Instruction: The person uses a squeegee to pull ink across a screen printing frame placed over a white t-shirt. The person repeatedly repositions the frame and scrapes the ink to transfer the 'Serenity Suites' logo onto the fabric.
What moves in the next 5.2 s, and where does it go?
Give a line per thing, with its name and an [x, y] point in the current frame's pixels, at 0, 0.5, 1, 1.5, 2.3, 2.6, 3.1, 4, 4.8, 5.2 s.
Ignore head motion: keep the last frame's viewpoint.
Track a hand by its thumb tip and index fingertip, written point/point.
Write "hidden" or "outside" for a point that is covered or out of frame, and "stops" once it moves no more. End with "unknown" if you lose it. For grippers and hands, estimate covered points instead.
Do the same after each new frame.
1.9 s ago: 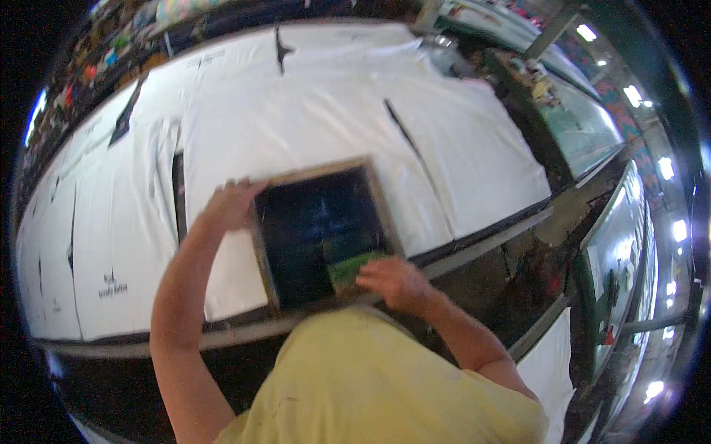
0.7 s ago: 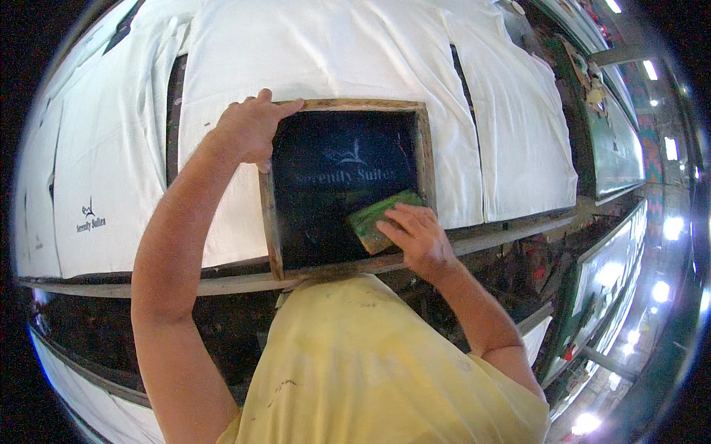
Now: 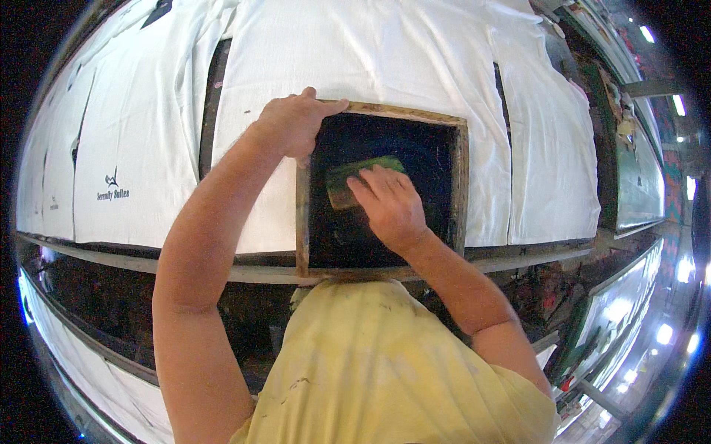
green-stained wooden squeegee: [364, 182] [370, 130] [357, 165] [414, 187] [408, 215] [373, 146] [363, 202] [405, 200] [353, 158] [416, 188]
left hand: [299, 160]/[343, 104] [308, 153]/[352, 99] [302, 155]/[349, 99] [289, 157]/[338, 101] [299, 160]/[343, 105] [304, 156]/[343, 105] [304, 153]/[344, 101] [294, 157]/[336, 101] [296, 153]/[327, 93] [288, 150]/[321, 100]
right hand: [369, 198]/[355, 180] [389, 140]/[371, 122] [373, 164]/[351, 159] [434, 195]/[412, 191] [429, 220]/[413, 207] [394, 153]/[375, 138] [383, 214]/[360, 196] [423, 207]/[403, 193] [376, 153]/[351, 149] [440, 189]/[417, 185]

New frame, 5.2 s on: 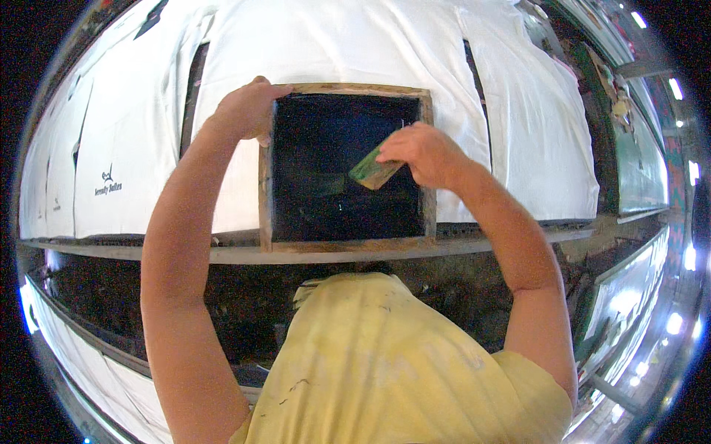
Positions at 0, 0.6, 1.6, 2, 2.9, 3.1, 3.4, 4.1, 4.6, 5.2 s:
green-stained wooden squeegee: [380, 162] [377, 207] [330, 194] [334, 134] [377, 194] [374, 196] [340, 112] [332, 161] [330, 151] [375, 188]
left hand: [258, 138]/[286, 89] [265, 142]/[266, 111] [276, 171]/[277, 151] [273, 168]/[276, 148] [257, 172]/[266, 151] [263, 171]/[271, 149] [272, 170]/[278, 148] [275, 166]/[279, 147] [267, 172]/[272, 150] [260, 170]/[268, 149]
right hand: [406, 161]/[381, 159] [397, 220]/[379, 203] [346, 205]/[323, 187] [356, 138]/[334, 129] [392, 208]/[373, 190] [391, 207]/[373, 191] [362, 122]/[341, 110] [354, 162]/[332, 153] [353, 143]/[331, 144] [394, 201]/[374, 184]

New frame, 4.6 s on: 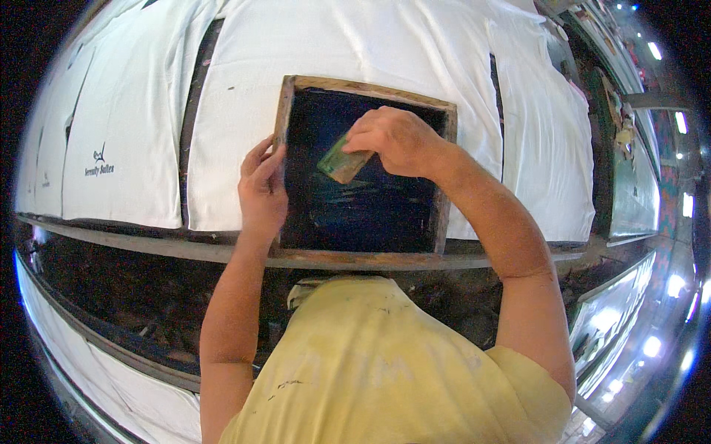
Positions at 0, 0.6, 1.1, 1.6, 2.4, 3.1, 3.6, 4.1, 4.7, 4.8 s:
wooden screen printing frame: [362, 171] [358, 174] [361, 176] [360, 175] [356, 165] [205, 334] [224, 293] [245, 223] [310, 187] [335, 184]
green-stained wooden squeegee: [348, 154] [391, 199] [385, 233] [384, 235] [384, 241] [280, 361] [305, 336] [324, 293] [377, 268] [409, 265]
left hand: [276, 167]/[285, 145] [269, 165]/[281, 143] [278, 160]/[281, 140] [283, 189]/[279, 156] [249, 195]/[253, 185] [186, 414]/[181, 403] [185, 373]/[186, 362] [169, 300]/[162, 294] [195, 242]/[191, 228] [211, 239]/[204, 225]
right hand: [374, 149]/[351, 147] [408, 214]/[390, 195] [396, 254]/[386, 228] [411, 242]/[423, 217] [417, 263]/[432, 226] [323, 349]/[275, 333] [349, 327]/[307, 300] [360, 304]/[346, 255] [400, 290]/[402, 238] [426, 288]/[431, 238]

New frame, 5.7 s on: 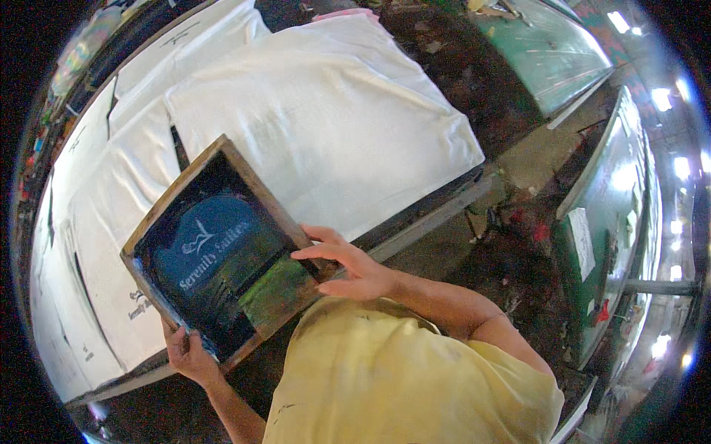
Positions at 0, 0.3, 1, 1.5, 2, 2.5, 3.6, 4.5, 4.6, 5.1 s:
wooden screen printing frame: [224, 253] [280, 202] [359, 171] [355, 174] [357, 174] [355, 172] [355, 174] [352, 175] [355, 175] [359, 180]
green-stained wooden squeegee: [279, 295] [338, 245] [409, 204] [401, 212] [401, 212] [405, 208] [401, 207] [396, 194] [401, 193] [414, 212]
left hand: [191, 334]/[182, 327] [232, 278]/[225, 269] [314, 227]/[310, 221] [308, 235]/[299, 227] [306, 233]/[299, 225] [313, 228]/[306, 222] [310, 228]/[306, 224] [278, 187]/[269, 138] [278, 186]/[273, 133] [280, 192]/[279, 136]
right hand: [320, 290]/[295, 255] [383, 238]/[368, 205] [451, 184]/[439, 167] [444, 191]/[434, 175] [441, 192]/[431, 176] [447, 190]/[436, 172] [431, 189]/[427, 174] [416, 202]/[395, 192] [422, 198]/[400, 190] [427, 222]/[409, 211]

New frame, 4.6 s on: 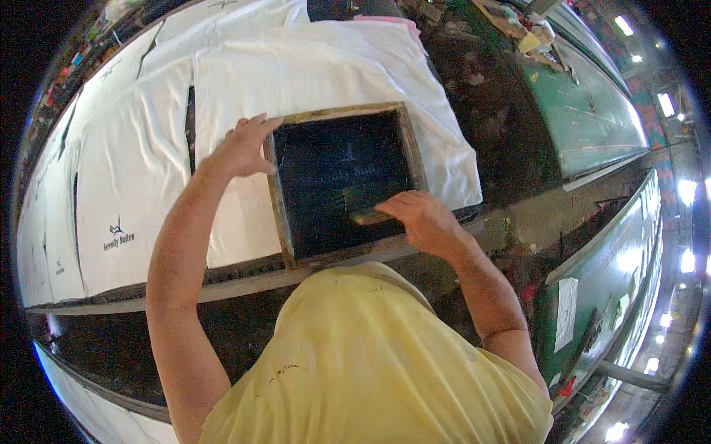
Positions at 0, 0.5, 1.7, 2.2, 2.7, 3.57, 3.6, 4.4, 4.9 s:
green-stained wooden squeegee: [383, 212] [391, 235] [331, 184] [323, 129] [316, 166] [377, 233] [377, 233] [380, 216] [377, 189]
right hand: [402, 223]/[381, 208] [401, 249]/[384, 232] [337, 192]/[322, 178] [336, 134]/[317, 125] [334, 160]/[312, 162] [386, 243]/[372, 226] [387, 244]/[372, 227] [396, 227]/[377, 211] [393, 193]/[372, 190]

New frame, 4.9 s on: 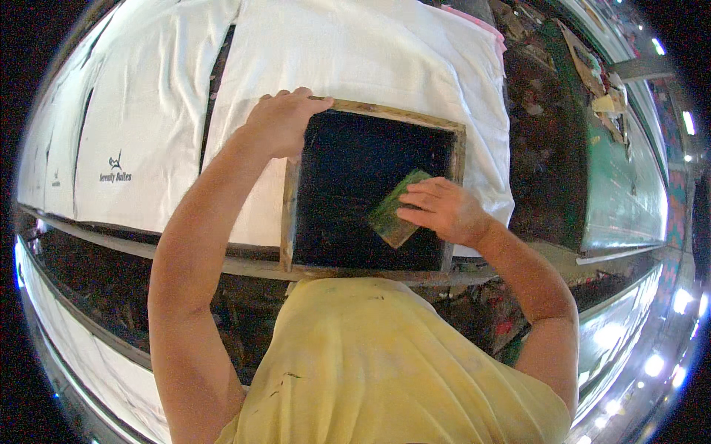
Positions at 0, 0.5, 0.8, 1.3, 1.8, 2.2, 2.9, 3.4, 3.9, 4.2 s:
green-stained wooden squeegee: [402, 208] [352, 162] [356, 121] [348, 203] [357, 156] [352, 170] [389, 248] [366, 184] [353, 213] [355, 239]
left hand: [291, 147]/[326, 101] [293, 154]/[328, 103] [296, 154]/[330, 102] [297, 150]/[332, 99] [303, 140]/[330, 101] [291, 137]/[324, 100] [284, 150]/[319, 96] [290, 164]/[297, 143] [288, 172]/[299, 147] [293, 170]/[300, 146]
right hand: [417, 222]/[397, 212] [363, 179]/[349, 158] [378, 137]/[359, 117] [371, 216]/[350, 199] [381, 165]/[364, 151] [377, 165]/[351, 162] [399, 262]/[387, 240] [387, 187]/[370, 174] [365, 223]/[342, 206] [371, 249]/[351, 234]

